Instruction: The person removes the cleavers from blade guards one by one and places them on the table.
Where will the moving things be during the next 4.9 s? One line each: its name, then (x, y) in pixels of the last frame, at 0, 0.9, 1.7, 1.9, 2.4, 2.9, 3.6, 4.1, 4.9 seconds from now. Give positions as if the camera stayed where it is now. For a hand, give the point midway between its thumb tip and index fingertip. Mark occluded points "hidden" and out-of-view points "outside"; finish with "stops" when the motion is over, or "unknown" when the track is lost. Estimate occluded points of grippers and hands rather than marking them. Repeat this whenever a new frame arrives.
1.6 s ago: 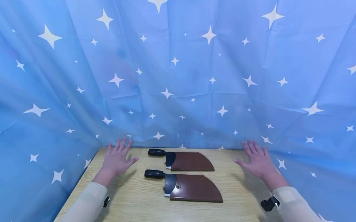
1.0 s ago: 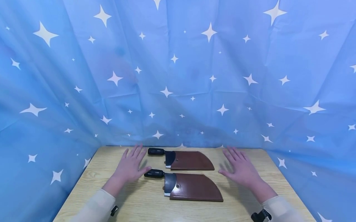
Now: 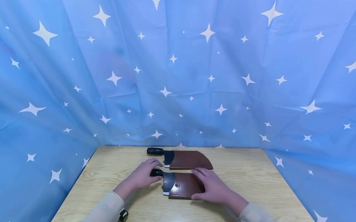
black-handled cleaver: (169, 181) (169, 181) (171, 179) (172, 179) (172, 177) (173, 176) (171, 173) stops
brown leather blade guard: (192, 186) (190, 186) (193, 185) (194, 185) (195, 182) (195, 181) (200, 177) stops
left hand: (167, 172) (165, 175) (165, 175) (166, 175) (166, 173) (166, 171) (162, 166) stops
right hand: (196, 183) (188, 186) (191, 185) (192, 184) (192, 182) (193, 180) (198, 176) stops

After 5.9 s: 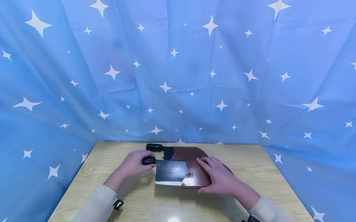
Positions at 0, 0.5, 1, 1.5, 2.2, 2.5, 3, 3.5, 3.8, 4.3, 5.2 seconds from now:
black-handled cleaver: (167, 170) (166, 170) (163, 170) (161, 171) (155, 170) (154, 172) (153, 177) (152, 180) stops
brown leather blade guard: (204, 175) (207, 176) (210, 177) (214, 177) (222, 179) (226, 180) (228, 187) (225, 191) (224, 190) (223, 190) (215, 192)
left hand: (159, 162) (158, 161) (155, 162) (152, 162) (147, 162) (145, 164) (144, 169) (144, 173) (144, 174) (145, 174) (151, 162)
right hand: (202, 174) (204, 175) (206, 175) (210, 175) (216, 176) (220, 177) (222, 183) (218, 188) (217, 188) (217, 188) (212, 171)

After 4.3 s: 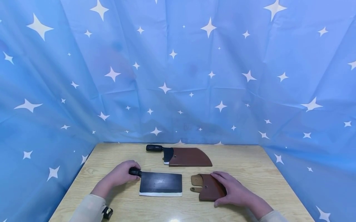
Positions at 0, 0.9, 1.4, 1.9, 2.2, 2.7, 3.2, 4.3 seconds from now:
brown leather blade guard: (221, 188) (214, 189) stops
left hand: (144, 175) (151, 163) (164, 151) (165, 149) stops
right hand: (216, 188) (212, 171) (198, 157) (191, 155) (187, 156) stops

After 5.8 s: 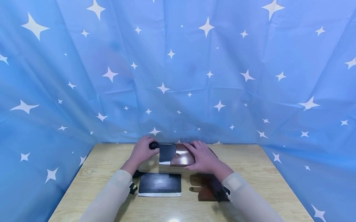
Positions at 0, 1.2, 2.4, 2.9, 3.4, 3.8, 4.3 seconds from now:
brown leather blade guard: (190, 156) (194, 156) (198, 157) (200, 157) (201, 157) (203, 157) (204, 156)
left hand: (162, 147) (161, 147) (158, 148) (157, 148) (156, 147) stops
right hand: (189, 156) (192, 156) (195, 158) (197, 158) (199, 158) (201, 158) (203, 157)

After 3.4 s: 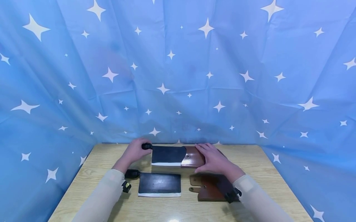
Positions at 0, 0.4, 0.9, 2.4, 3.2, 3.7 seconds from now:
black-handled cleaver: (162, 154) (162, 154) (160, 153) (153, 155) (152, 158) (153, 159)
brown leather blade guard: (201, 157) (202, 157) (204, 157) (213, 156) (214, 160) (213, 160)
left hand: (156, 148) (155, 147) (154, 147) (146, 149) (145, 152) (147, 152)
right hand: (199, 158) (200, 158) (203, 157) (212, 156) (213, 160) (212, 160)

